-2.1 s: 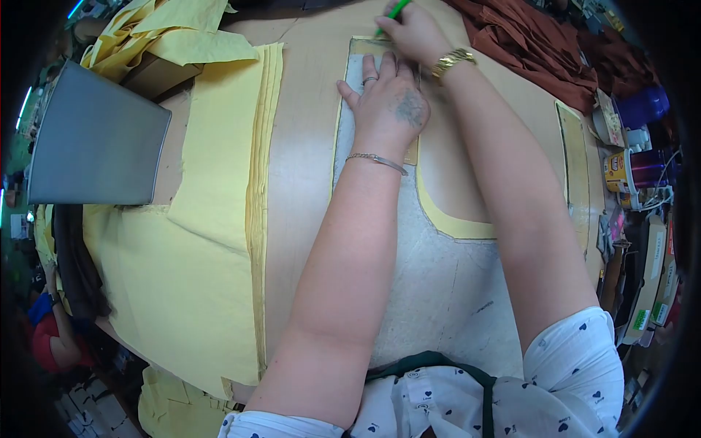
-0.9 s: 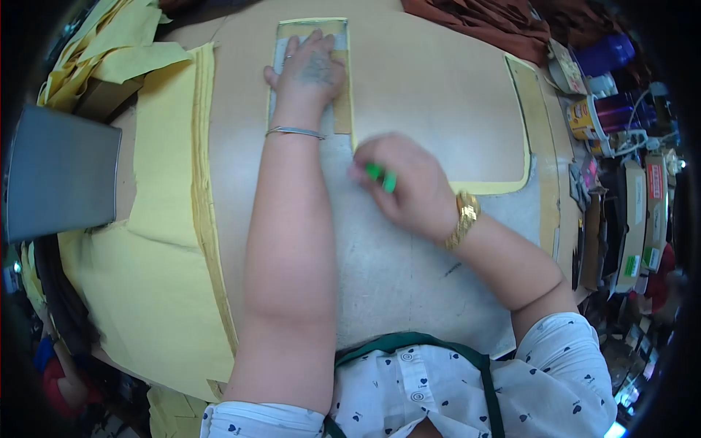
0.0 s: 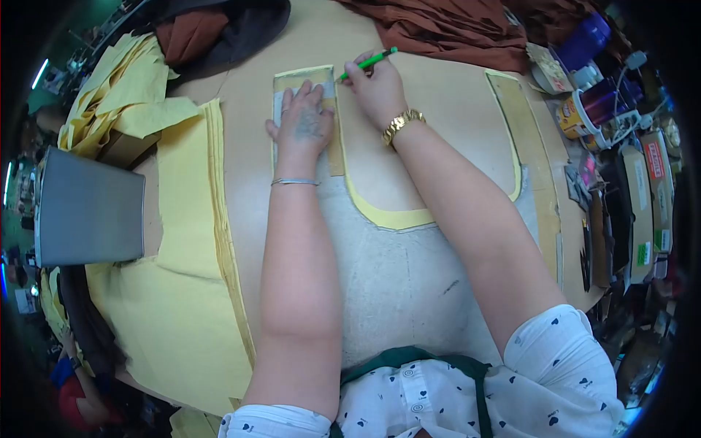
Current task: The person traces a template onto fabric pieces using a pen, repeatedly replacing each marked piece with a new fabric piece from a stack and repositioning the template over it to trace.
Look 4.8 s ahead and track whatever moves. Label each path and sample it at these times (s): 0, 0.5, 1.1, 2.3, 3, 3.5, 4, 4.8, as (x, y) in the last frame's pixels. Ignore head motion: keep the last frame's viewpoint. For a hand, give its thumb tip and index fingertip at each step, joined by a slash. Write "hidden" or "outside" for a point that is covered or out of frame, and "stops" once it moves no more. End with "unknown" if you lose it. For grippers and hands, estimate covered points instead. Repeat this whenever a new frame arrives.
green pen: (367, 64) (355, 58) (368, 177) (515, 70) (534, 110) (545, 187) (533, 121) (555, 147)
right hand: (347, 64)/(355, 64) (338, 62)/(348, 60) (350, 194)/(357, 185) (504, 67)/(507, 67) (517, 107)/(520, 107) (533, 188)/(534, 186) (523, 125)/(525, 121) (553, 138)/(548, 140)

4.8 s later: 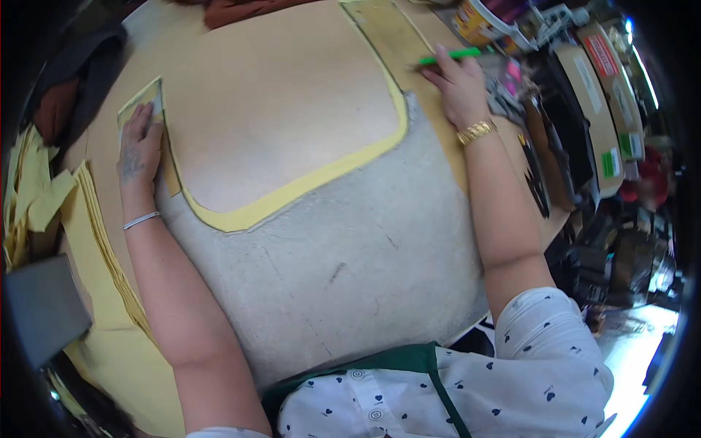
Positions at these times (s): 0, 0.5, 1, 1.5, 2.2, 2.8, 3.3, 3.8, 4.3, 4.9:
green pen: (449, 57) (446, 54) outside outside outside (442, 19) (517, 142) (511, 130) (536, 207) (559, 263)
left hand: (156, 120)/(147, 103) (386, 45)/(375, 22) (414, 48)/(392, 19) (410, 48)/(393, 18) (427, 64)/(390, 18) unknown
right hand: (441, 47)/(437, 51) (430, 47)/(431, 54) outside outside outside (430, 20)/(437, 21) (497, 137)/(499, 141) (500, 135)/(502, 133) (526, 216)/(529, 209) (547, 273)/(544, 266)

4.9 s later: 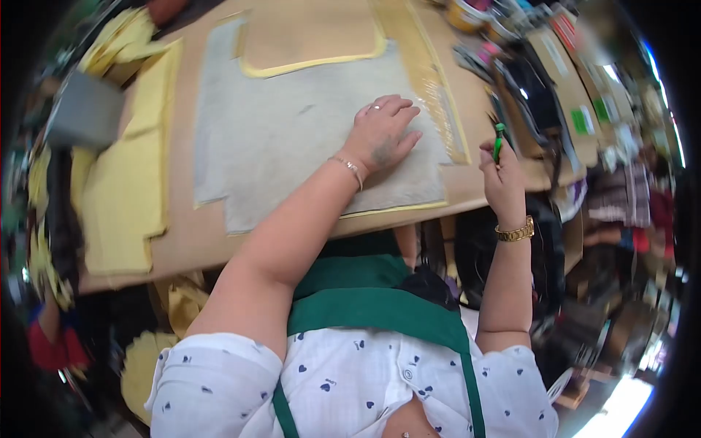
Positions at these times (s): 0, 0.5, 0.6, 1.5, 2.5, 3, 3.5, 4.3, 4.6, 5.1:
green pen: (498, 145) (466, 113) (475, 116) (486, 136) (496, 132) (496, 134) stops
gray U-shaped cardboard template: (312, 129) (313, 132) (315, 137) (344, 136) (367, 132) (367, 115) (373, 140) (349, 156) stops
yellow U-shaped fabric piece: (312, 64) (312, 64) (312, 64) (323, 71) (99, 313) (163, 411) (139, 388) stops
left hand: (410, 134)/(407, 110) (203, 156)/(190, 158) (195, 153)/(189, 156) (205, 171)/(194, 158) (56, 337)/(51, 319) outside (123, 383)/(120, 386) (154, 205)/(151, 209) (155, 201)/(152, 206) (155, 198)/(148, 207)
right hand: (485, 151)/(485, 149) (449, 119)/(464, 130) (455, 118)/(460, 133) (474, 139)/(486, 135) (481, 139)/(493, 141) (488, 135)/(501, 137) (484, 138)/(494, 140) stops

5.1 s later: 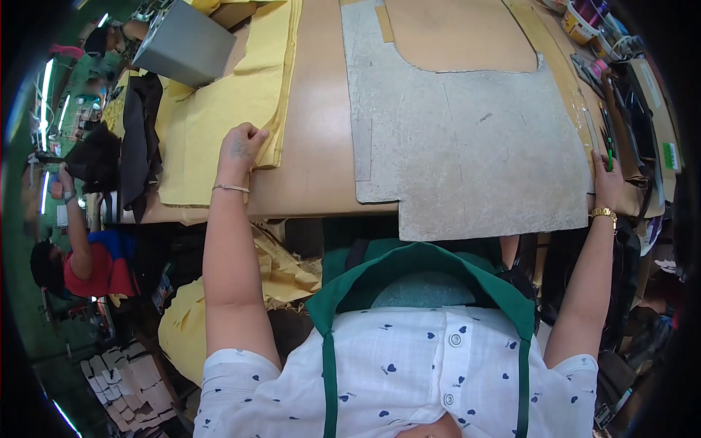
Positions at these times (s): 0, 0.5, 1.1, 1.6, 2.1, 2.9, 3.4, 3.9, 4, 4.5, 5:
left hand: (267, 132)/(255, 140) (259, 129)/(257, 139) (263, 132)/(253, 141) (263, 132)/(254, 139) (261, 127)/(261, 134) (263, 132)/(264, 136) (264, 132)/(264, 137) (262, 132)/(264, 138) (262, 132)/(264, 138) (286, 134)/(263, 139) (274, 145)/(264, 145)

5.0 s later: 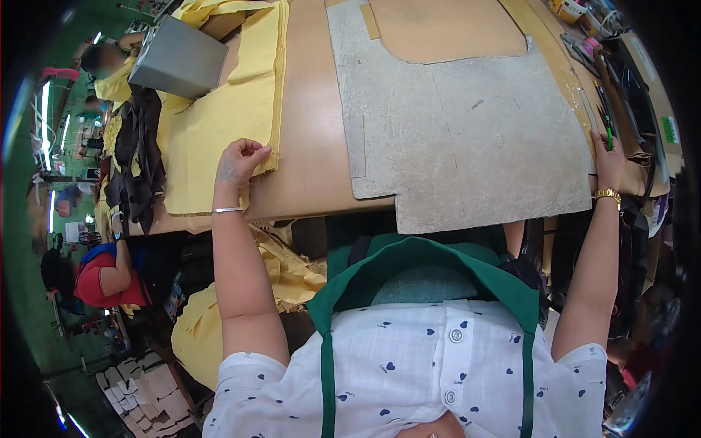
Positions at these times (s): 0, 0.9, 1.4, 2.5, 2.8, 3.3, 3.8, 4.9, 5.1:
green pen: (609, 136) (609, 135) (609, 136) (608, 135) (608, 134) (608, 134) (608, 134) (546, 117) (551, 125)
gray U-shaped cardboard template: (460, 128) (459, 129) (460, 128) (460, 128) (460, 128) (465, 127) (524, 80) stops
yellow U-shaped fabric piece: (219, 126) (220, 130) (218, 133) (214, 133) (172, 117) (184, 102) (328, 138) (417, 156) (420, 161)
left hand: (270, 149)/(261, 150) (260, 178)/(255, 158) (253, 175)/(253, 165) (199, 155)/(204, 152) (142, 169)/(146, 159) (163, 125)/(164, 121) (522, 161)/(523, 130) (341, 207)/(353, 201) (345, 219)/(346, 200)
right hand: (593, 130)/(600, 139) (593, 130)/(600, 137) (594, 131)/(600, 138) (594, 130)/(600, 138) (594, 131)/(600, 137) (595, 132)/(601, 137) (595, 131)/(601, 138) (541, 130)/(551, 125) (554, 136)/(559, 134)

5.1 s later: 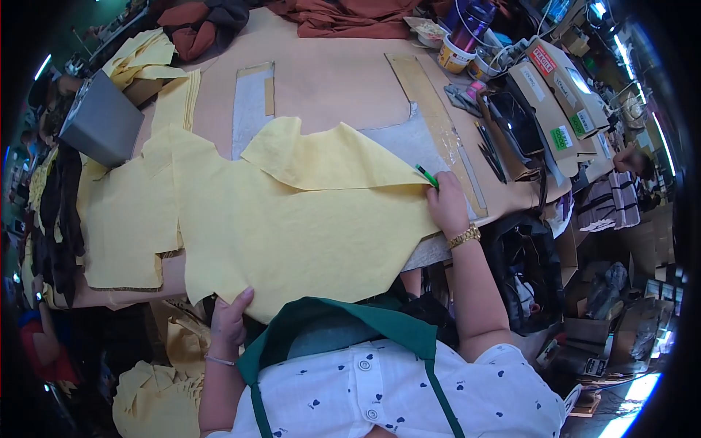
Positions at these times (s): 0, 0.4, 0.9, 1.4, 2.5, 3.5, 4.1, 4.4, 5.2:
green pen: (427, 176) (573, 192) outside (463, 169) (467, 154) (455, 163) (454, 163) (452, 163) (473, 157)
gray U-shaped cardboard template: (403, 140) (403, 140) (403, 140) (403, 140) (403, 140) (403, 140) (403, 140) (403, 140) (457, 157)
yellow U-shaped fabric piece: (307, 232) (356, 272) outside (346, 188) (343, 181) (332, 198) (330, 193) (343, 195) (335, 205)
left hand: (248, 291)/(247, 274) (197, 310)/(198, 268) unknown
right hand: (431, 185)/(436, 182) (544, 177)/(538, 182) outside (454, 173)/(466, 175) (460, 157)/(470, 163) (451, 165)/(461, 165) (448, 163)/(459, 165) (450, 165)/(460, 165) (462, 162)/(461, 167)

